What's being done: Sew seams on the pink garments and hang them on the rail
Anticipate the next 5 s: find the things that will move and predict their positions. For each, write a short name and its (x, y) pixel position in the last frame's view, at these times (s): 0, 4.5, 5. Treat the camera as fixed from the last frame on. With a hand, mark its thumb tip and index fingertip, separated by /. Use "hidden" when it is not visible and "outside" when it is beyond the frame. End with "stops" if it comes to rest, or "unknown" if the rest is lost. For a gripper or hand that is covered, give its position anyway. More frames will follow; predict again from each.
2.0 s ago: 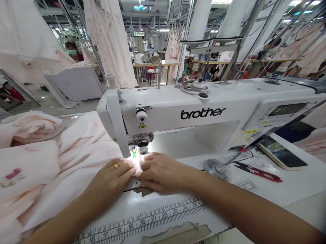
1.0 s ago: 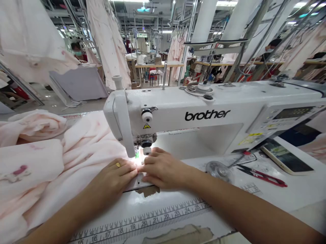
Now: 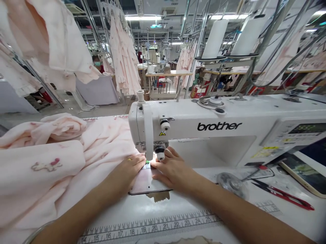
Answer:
left hand: (135, 169)/(148, 162) outside outside

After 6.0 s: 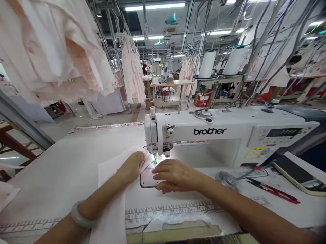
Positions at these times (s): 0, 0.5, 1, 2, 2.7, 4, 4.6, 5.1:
pink ruffled collar piece: (115, 190) (118, 174) (122, 164) (124, 161) (123, 162) (124, 160) (122, 160) (121, 161)
left hand: (142, 159)/(146, 158) (143, 186)/(154, 174) (146, 170)/(155, 163) (148, 167)/(157, 166) (151, 168)/(159, 166) (150, 167)/(159, 168) (147, 163)/(157, 162) (146, 163)/(155, 162)
right hand: (157, 192)/(154, 181) (159, 203)/(156, 192) (159, 185)/(159, 178) (163, 175)/(161, 171) (161, 174)/(158, 168) (163, 174)/(160, 171) (162, 175)/(161, 166) (162, 173)/(161, 167)

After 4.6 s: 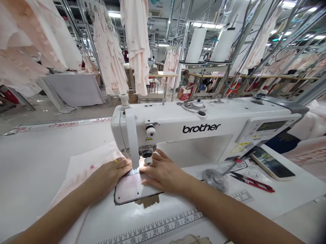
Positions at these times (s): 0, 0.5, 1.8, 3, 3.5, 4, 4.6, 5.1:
pink ruffled collar piece: (84, 173) (82, 175) (66, 200) (70, 189) (77, 186) (77, 186) (75, 182) (73, 182)
left hand: (124, 170)/(137, 166) (123, 170)/(135, 167) (131, 183)/(121, 189) (122, 183)/(138, 173) (123, 180)/(138, 170) (123, 182)/(138, 178) (123, 180)/(139, 173) (122, 171)/(134, 166)
right hand: (142, 185)/(142, 172) (143, 182)/(141, 173) (138, 197)/(136, 189) (137, 187)/(136, 176) (139, 195)/(140, 177) (140, 194)/(140, 175) (139, 192)/(138, 175) (140, 188)/(142, 174)

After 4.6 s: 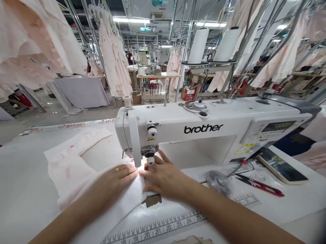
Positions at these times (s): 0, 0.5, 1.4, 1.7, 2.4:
pink ruffled collar piece: (81, 180) (80, 179) (91, 210) (96, 224) (113, 232)
left hand: (126, 179)/(141, 173) (125, 170)/(137, 165) unknown
right hand: (142, 191)/(140, 175) (143, 187)/(144, 174) (130, 239)/(116, 203) (139, 232)/(133, 213) (140, 192)/(139, 180)

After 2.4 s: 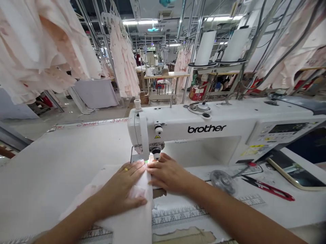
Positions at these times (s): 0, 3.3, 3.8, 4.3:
pink ruffled collar piece: (125, 213) outside stops

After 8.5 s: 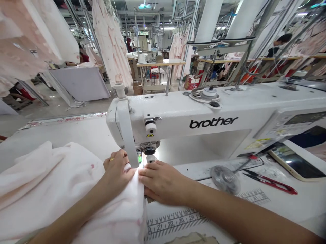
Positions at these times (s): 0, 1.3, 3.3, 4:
pink printed fleece garment: (74, 190) (79, 197) (76, 193) (78, 192)
left hand: (131, 166)/(131, 169) (119, 164)/(126, 161) unknown
right hand: (141, 191)/(142, 183) (149, 203)/(154, 190) (142, 236)/(155, 219) (145, 198)/(141, 195)

